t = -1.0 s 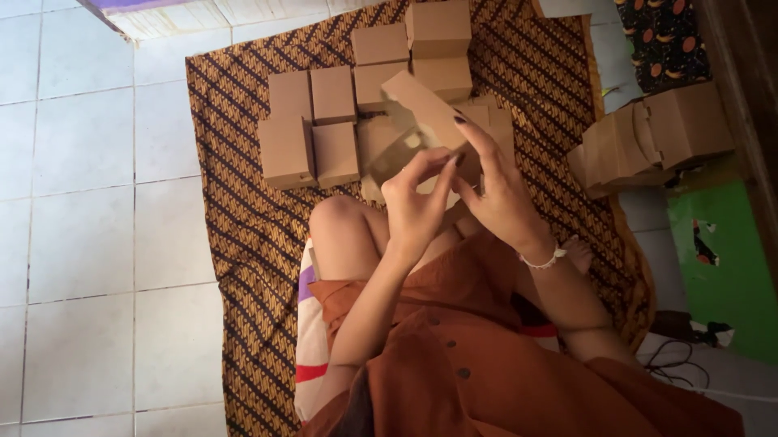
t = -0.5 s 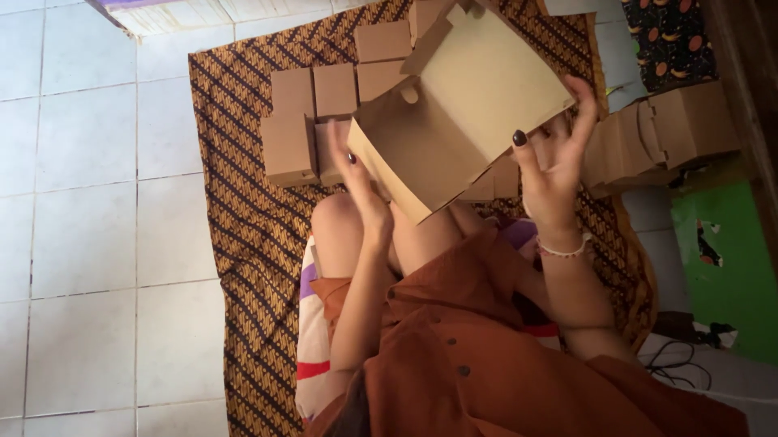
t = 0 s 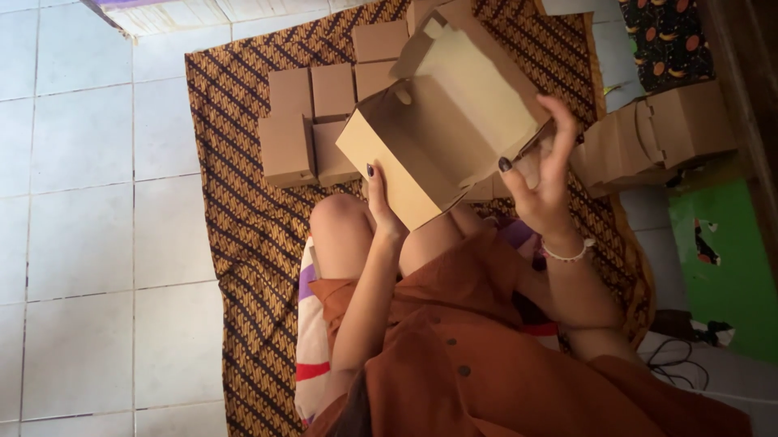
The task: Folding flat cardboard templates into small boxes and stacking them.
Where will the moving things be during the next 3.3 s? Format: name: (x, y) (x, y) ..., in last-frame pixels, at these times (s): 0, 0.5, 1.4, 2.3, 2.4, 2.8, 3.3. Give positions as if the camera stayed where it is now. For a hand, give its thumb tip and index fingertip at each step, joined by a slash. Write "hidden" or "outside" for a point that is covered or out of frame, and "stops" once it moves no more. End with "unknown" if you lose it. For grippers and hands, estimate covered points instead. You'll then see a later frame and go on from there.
brown cardboard box: (440, 121) (438, 131) (441, 149) (413, 173) (413, 173) (409, 163) (412, 170)
left hand: (374, 167)/(394, 152) (374, 178)/(385, 165) (355, 181)/(378, 164) (354, 155)/(362, 127) (355, 152)/(363, 125) (350, 149)/(373, 138) (346, 155)/(369, 137)
right hand: (497, 157)/(542, 95) (495, 168)/(532, 110) (495, 191)/(517, 123) (447, 236)/(445, 189) (431, 244)/(441, 188) (429, 236)/(432, 190) (434, 225)/(434, 203)

